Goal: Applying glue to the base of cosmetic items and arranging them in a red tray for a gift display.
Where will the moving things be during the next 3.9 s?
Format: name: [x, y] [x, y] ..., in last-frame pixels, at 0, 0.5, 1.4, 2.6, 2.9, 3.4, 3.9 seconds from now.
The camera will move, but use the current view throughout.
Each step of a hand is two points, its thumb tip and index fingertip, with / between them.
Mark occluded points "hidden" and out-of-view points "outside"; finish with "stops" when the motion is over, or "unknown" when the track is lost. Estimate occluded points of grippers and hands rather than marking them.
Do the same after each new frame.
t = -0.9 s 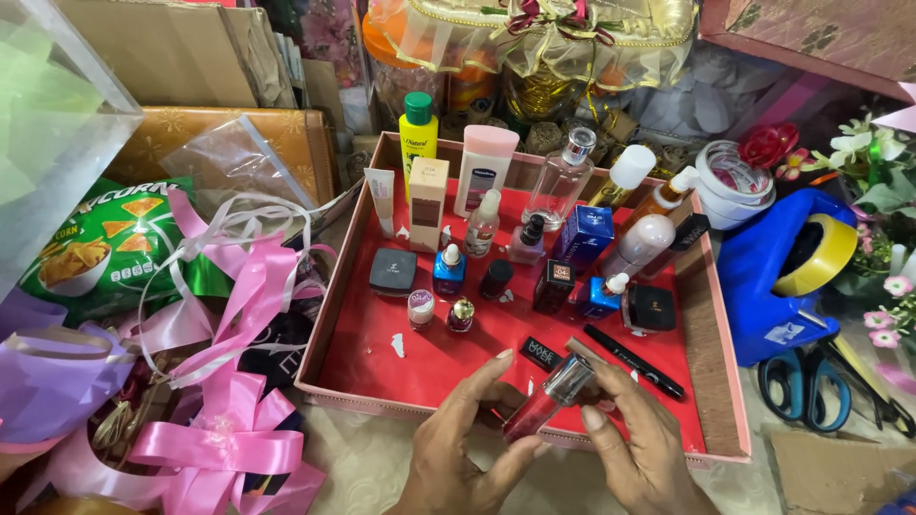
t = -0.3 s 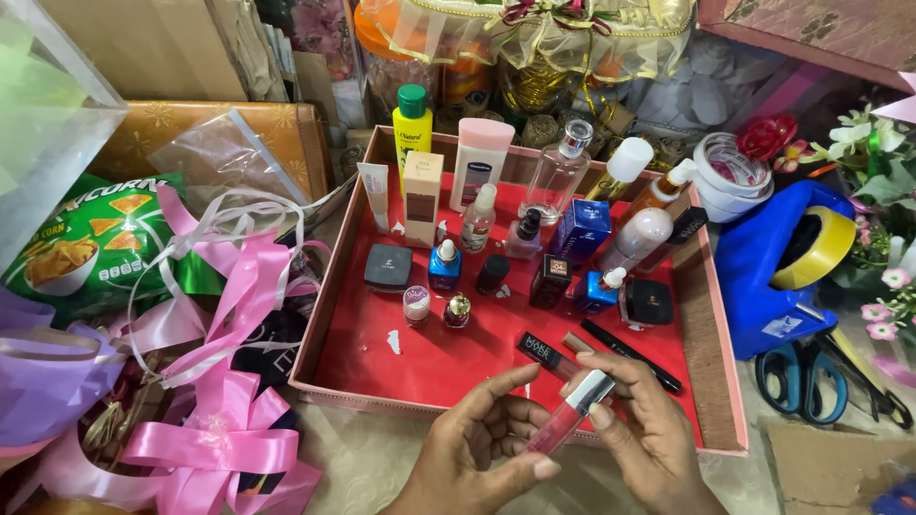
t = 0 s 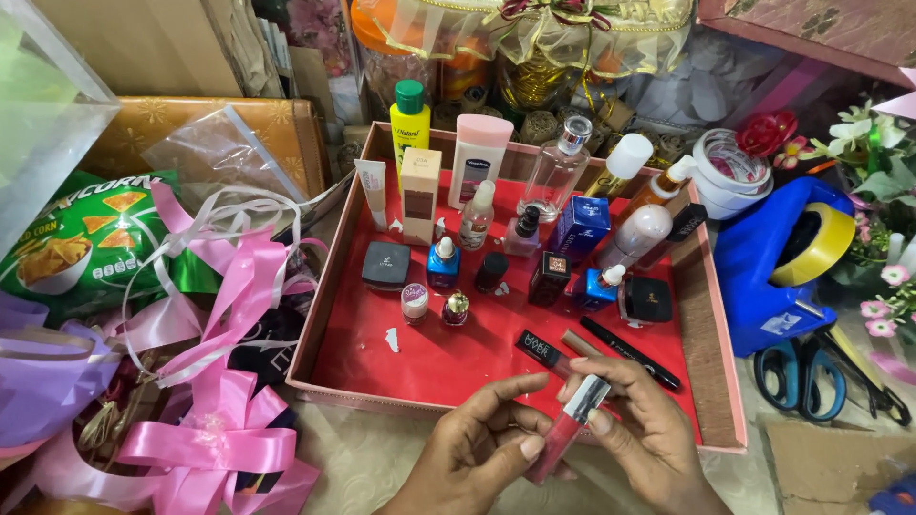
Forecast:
red lip gloss tube with silver cap: [567, 426] [562, 426] [556, 415] [555, 432] [555, 435] [576, 454] [534, 409]
left hand: [539, 440]/[547, 379] [552, 454]/[562, 388] [551, 448]/[541, 400] [553, 446]/[555, 415] [552, 445]/[557, 414] [555, 446]/[563, 435] [537, 425]/[538, 380]
right hand: [595, 412]/[575, 368] [580, 423]/[561, 382] [572, 422]/[546, 389] [566, 429]/[559, 431] [558, 421]/[571, 437] [593, 425]/[579, 398] [560, 446]/[561, 430]

